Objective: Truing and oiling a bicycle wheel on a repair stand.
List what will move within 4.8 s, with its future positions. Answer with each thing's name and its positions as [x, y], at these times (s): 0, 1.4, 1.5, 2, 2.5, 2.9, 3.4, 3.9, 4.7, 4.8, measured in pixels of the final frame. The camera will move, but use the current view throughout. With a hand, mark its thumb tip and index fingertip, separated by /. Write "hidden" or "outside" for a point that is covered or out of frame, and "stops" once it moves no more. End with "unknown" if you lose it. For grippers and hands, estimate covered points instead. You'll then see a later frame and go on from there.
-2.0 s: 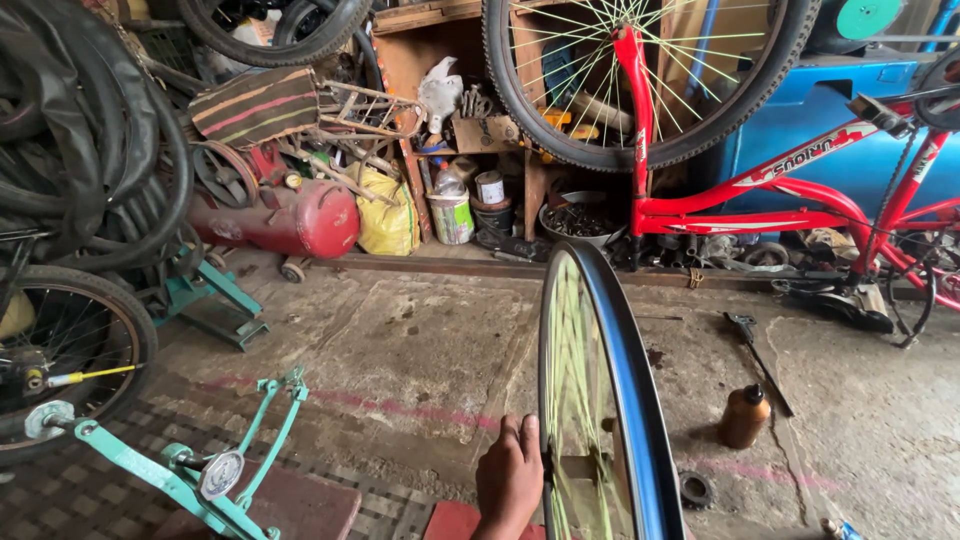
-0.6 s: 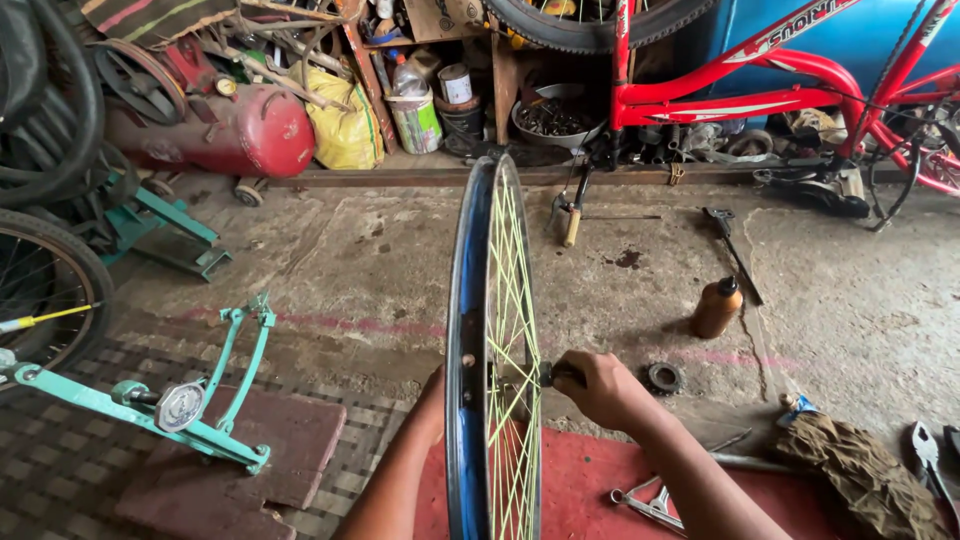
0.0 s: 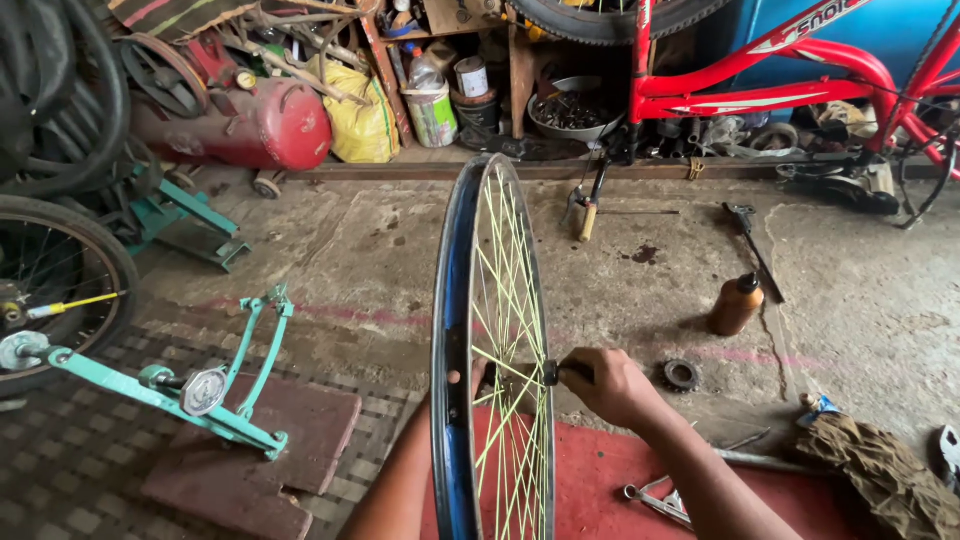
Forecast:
left hand: [465, 362]/[475, 356] [483, 350]/[490, 352] [482, 350]/[488, 351] [483, 350]/[489, 358] [483, 359]/[484, 353] [479, 369]/[482, 363] [480, 370]/[481, 365] [486, 373]/[494, 363] [481, 373]/[484, 363] [483, 379]/[482, 361]
right hand: [564, 378]/[566, 370] [562, 370]/[567, 369] [562, 374]/[564, 363] [562, 373]/[566, 367] [567, 368]/[571, 367] [565, 376]/[570, 369] [566, 370]/[575, 368] [562, 372]/[566, 361] [562, 379]/[565, 363] [552, 396]/[555, 348]

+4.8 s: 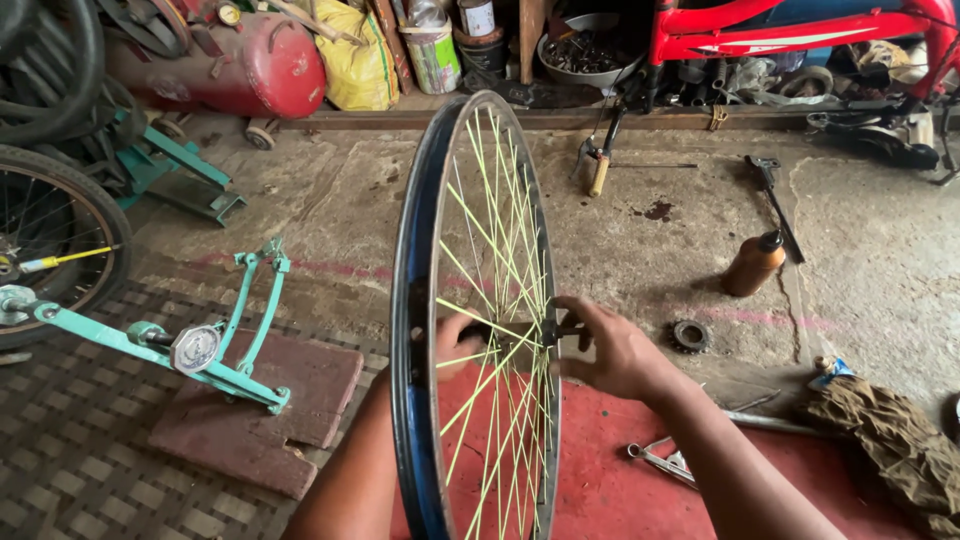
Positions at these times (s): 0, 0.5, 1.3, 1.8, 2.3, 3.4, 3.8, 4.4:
bicycle wheel with neon green spokes: [510, 334] [510, 336] [510, 345] [510, 338] [512, 334] [482, 302] [436, 281] [410, 257]
left hand: [483, 341]/[482, 323] [500, 364]/[483, 317] [463, 328]/[478, 295] [457, 297]/[509, 311] [465, 291]/[504, 309] [503, 345]/[487, 292] [544, 344]/[537, 300] [520, 304]/[517, 268]
right hand: [553, 360]/[558, 311] [535, 374]/[553, 305] [580, 287]/[564, 307] [586, 284]/[561, 303] [589, 281]/[565, 298] [557, 270]/[549, 249] [524, 261]/[518, 216] [534, 229]/[525, 179]

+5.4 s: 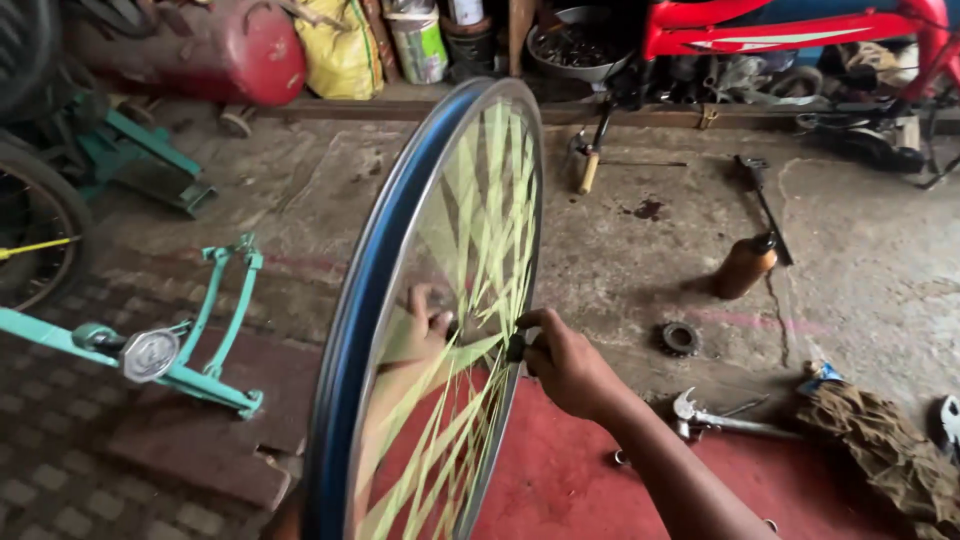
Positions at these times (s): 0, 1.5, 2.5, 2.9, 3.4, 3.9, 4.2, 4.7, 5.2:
bicycle wheel with neon green spokes: [477, 334] [503, 344] [536, 354] [530, 358] [538, 358] [503, 358] [497, 369] stops
left hand: [445, 313]/[434, 288] [464, 358]/[472, 349] [502, 351]/[517, 375] [498, 355]/[499, 381] [504, 355]/[494, 345] [469, 358]/[476, 359] [472, 355]/[483, 346] [473, 351]/[482, 349] [457, 343]/[474, 343]
right hand: [530, 351]/[525, 322] [570, 263]/[557, 261] [614, 247]/[602, 164] [603, 231]/[601, 149] [580, 251]/[607, 165] [555, 364]/[546, 339] [554, 384]/[561, 382] [548, 379]/[554, 374] [546, 387]/[550, 378]

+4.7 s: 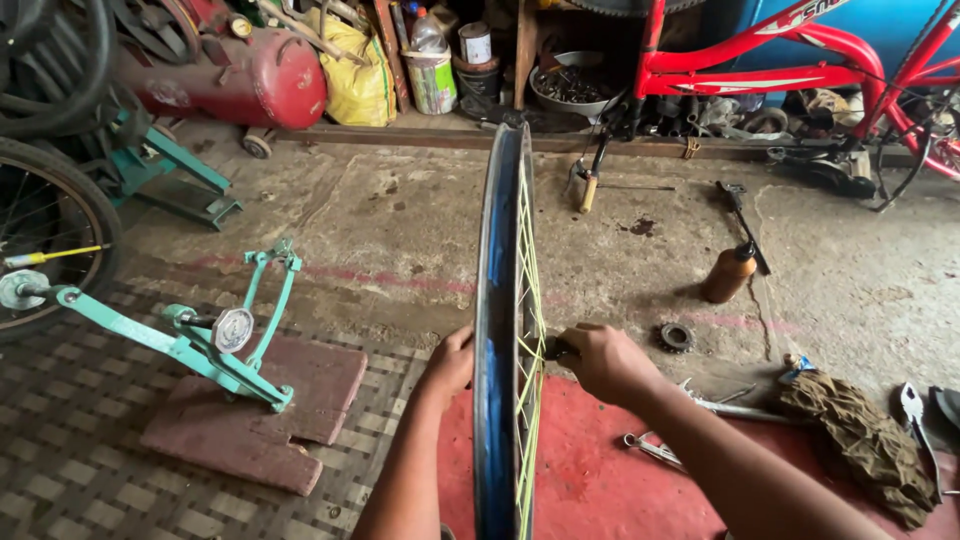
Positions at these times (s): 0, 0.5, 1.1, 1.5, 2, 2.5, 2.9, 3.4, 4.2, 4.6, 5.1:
bicycle wheel with neon green spokes: [511, 349] [505, 351] [505, 352] [500, 346] [479, 321] [434, 375] [489, 342] stops
amber oil bottle with black nozzle: [727, 274] [727, 274] [727, 274] [727, 274] [727, 274] [741, 266] [739, 244] [606, 218] [580, 253] [573, 257] [571, 260]
left hand: [484, 335]/[491, 334] [467, 331]/[481, 331] [485, 345]/[488, 344] [472, 337]/[482, 344] [479, 349]/[470, 329] [406, 376]/[410, 364] [428, 367]/[429, 350] [460, 335]/[472, 339] stops
right hand: [559, 349]/[562, 347] [558, 355]/[560, 348] [563, 355]/[568, 348] [565, 347]/[564, 339] [651, 294]/[668, 282] [707, 284]/[771, 269] [719, 257]/[740, 241] [620, 253]/[607, 193] [593, 257]/[553, 237] [582, 256]/[550, 243] [583, 258]/[542, 251]

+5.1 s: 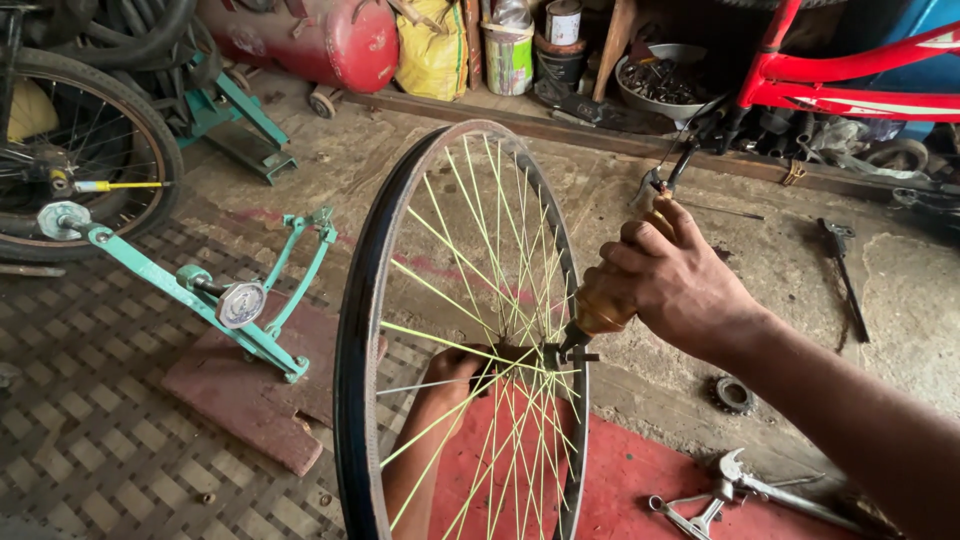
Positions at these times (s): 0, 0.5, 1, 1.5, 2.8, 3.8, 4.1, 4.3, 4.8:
bicycle wheel with neon green spokes: [513, 357] [517, 358] [522, 360] [600, 352] [587, 314] [571, 313] stops
amber oil bottle with black nozzle: [614, 300] [619, 298] [628, 290] [853, 13] [827, 167] [667, 311] [672, 314] stops
left hand: [481, 352]/[488, 358] [472, 365]/[480, 354] [469, 372]/[481, 345] [545, 346]/[555, 358] [480, 182]/[466, 163] [456, 185]/[446, 173] stops
right hand: [629, 297]/[581, 280] [635, 292]/[587, 275] [650, 301]/[598, 262] [811, 8]/outside [747, 226]/[764, 146] [679, 301]/[655, 277] [681, 299]/[657, 276] [682, 298]/[656, 277] [682, 312]/[660, 275]

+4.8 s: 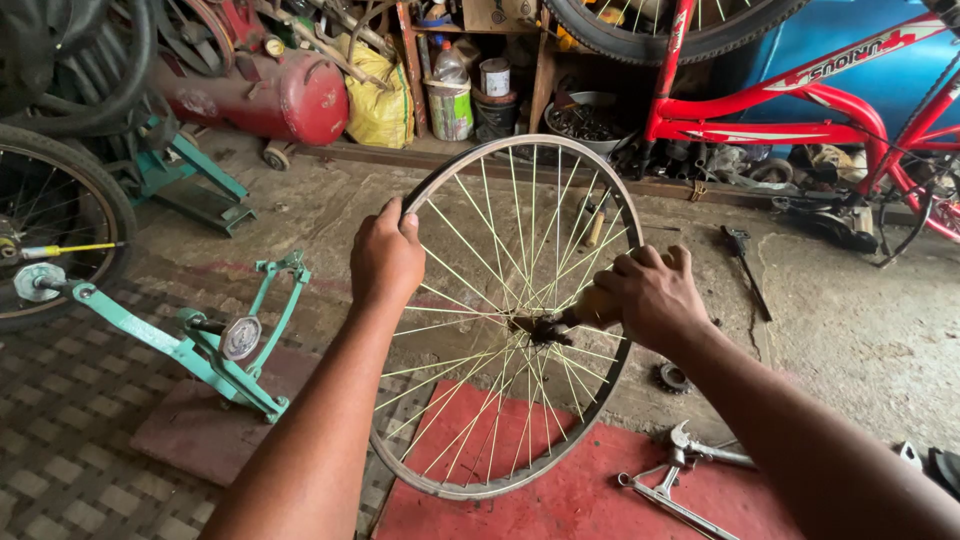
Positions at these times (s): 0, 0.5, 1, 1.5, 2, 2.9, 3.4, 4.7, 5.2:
amber oil bottle with black nozzle: [603, 306] [596, 410] [579, 488] [579, 488] [579, 488] [579, 488] [579, 488] [604, 322] [616, 326]
left hand: [413, 217]/[400, 202] [417, 217]/[408, 200] [421, 215]/[413, 197] [428, 214]/[417, 191] [431, 214]/[418, 191] [435, 214]/[424, 190] [405, 215]/[400, 196] [425, 226]/[415, 204] [423, 227]/[411, 204]
right hand: [615, 312]/[594, 283] [599, 414]/[612, 389] [627, 433]/[633, 432] [582, 351]/[592, 347] [582, 346]/[589, 357] [576, 355]/[588, 351] [591, 533]/[587, 455] [631, 337]/[597, 299] [632, 346]/[614, 301]

